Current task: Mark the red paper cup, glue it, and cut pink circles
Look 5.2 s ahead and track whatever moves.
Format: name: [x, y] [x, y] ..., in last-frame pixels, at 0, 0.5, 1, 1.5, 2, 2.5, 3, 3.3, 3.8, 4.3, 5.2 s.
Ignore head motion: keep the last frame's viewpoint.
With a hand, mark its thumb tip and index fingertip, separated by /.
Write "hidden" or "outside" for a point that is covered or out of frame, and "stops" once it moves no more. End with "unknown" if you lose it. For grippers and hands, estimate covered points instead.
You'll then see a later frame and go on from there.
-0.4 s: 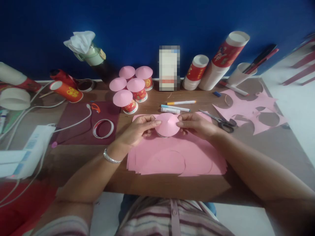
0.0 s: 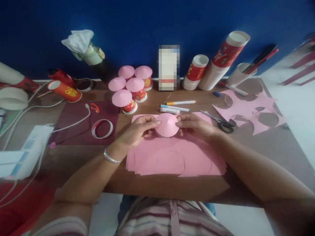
left hand: [161, 122]/[152, 128] [162, 122]/[151, 128] [161, 121]/[151, 128] [160, 122]/[152, 128] [154, 115]/[153, 114] [165, 133]/[165, 115] [163, 130]/[163, 110] [163, 129]/[165, 113] [152, 114]/[155, 108] [170, 139]/[169, 115] [159, 124]/[161, 111]
right hand: [176, 125]/[180, 128] [175, 124]/[179, 129] [175, 123]/[180, 129] [174, 124]/[179, 129] [181, 108]/[180, 114] [166, 136]/[163, 114] [170, 131]/[167, 108] [168, 130]/[162, 114] [170, 131]/[165, 107] [163, 138]/[159, 110] [160, 138]/[157, 115]

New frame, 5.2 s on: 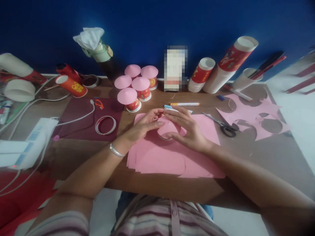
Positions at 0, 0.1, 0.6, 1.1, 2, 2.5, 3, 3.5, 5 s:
left hand: [162, 124]/[165, 111] [162, 124]/[164, 111] [169, 133]/[171, 110] [168, 133]/[171, 111] [169, 135]/[175, 111] [169, 135]/[175, 111] [175, 136]/[179, 110] [178, 135]/[183, 114] [169, 133]/[173, 108]
right hand: [163, 137]/[162, 114] [164, 137]/[162, 114] [170, 135]/[167, 112] [171, 134]/[168, 112] [173, 125]/[173, 104] [173, 131]/[174, 104] [183, 117]/[181, 100] [185, 114]/[184, 99] [175, 134]/[171, 113]

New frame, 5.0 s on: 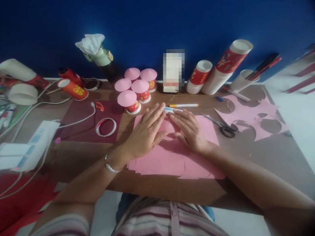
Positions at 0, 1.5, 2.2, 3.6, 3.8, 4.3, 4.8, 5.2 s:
left hand: [168, 134]/[172, 110] [157, 115]/[167, 114] [165, 118]/[167, 119] [168, 133]/[170, 116] [167, 135]/[170, 115] [170, 137]/[170, 118] [168, 135]/[169, 116] [172, 138]/[175, 116]
right hand: [174, 135]/[170, 115] [166, 138]/[174, 105] [165, 138]/[177, 105] [167, 138]/[174, 106] [172, 135]/[178, 104] [176, 126]/[180, 100] [173, 134]/[177, 102] [174, 134]/[183, 102]

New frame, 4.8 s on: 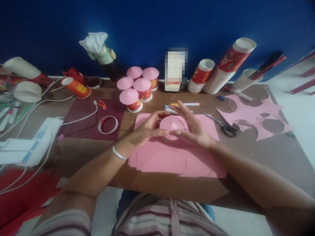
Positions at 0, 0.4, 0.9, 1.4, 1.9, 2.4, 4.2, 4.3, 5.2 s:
pink paper cone: [171, 126] [171, 126] [171, 127] [170, 128] [170, 129] [172, 127] [146, 98] stops
left hand: [170, 133]/[170, 115] [173, 136]/[177, 114] [173, 134]/[177, 116] [167, 121]/[171, 112] [168, 117]/[171, 113] [169, 149]/[172, 111] [147, 114]/[143, 106] [145, 116]/[141, 107] [151, 121]/[151, 118]
right hand: [174, 132]/[178, 100] [175, 132]/[185, 100] [176, 133]/[186, 106] [171, 137]/[181, 110] [171, 136]/[180, 111] [188, 118]/[191, 98] [176, 123]/[171, 119] [176, 123]/[171, 119] [174, 124]/[169, 122]

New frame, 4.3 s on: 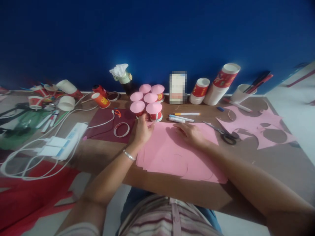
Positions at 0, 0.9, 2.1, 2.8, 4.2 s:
red and white paper ring: [122, 129] [122, 129] [122, 129] [122, 128] [154, 143]
left hand: [152, 123]/[149, 115] [157, 127]/[157, 125] [166, 124]/[166, 127] [130, 132]/[130, 130] [148, 151]/[151, 147]
right hand: [178, 130]/[174, 126] [177, 130]/[172, 129] [188, 114]/[191, 122] [183, 132]/[182, 130] [205, 128]/[202, 126]

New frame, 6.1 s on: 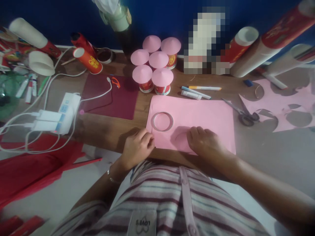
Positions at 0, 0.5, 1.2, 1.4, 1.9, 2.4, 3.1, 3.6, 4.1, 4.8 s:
left hand: [150, 137]/[152, 140] [154, 139]/[151, 139] [149, 137]/[150, 140] [151, 137]/[153, 135] [151, 130]/[153, 132] [149, 132]/[152, 134] [149, 128]/[151, 128] [147, 127]/[150, 127] [163, 132]/[163, 110] [160, 130]/[166, 112]
right hand: [202, 136]/[195, 142] [201, 137]/[196, 142] [197, 135]/[192, 140] [196, 135]/[191, 139] [200, 133]/[195, 137] [196, 132]/[189, 132] [176, 128]/[173, 128] [176, 128]/[172, 127] [190, 134]/[184, 131] [195, 129]/[195, 131]

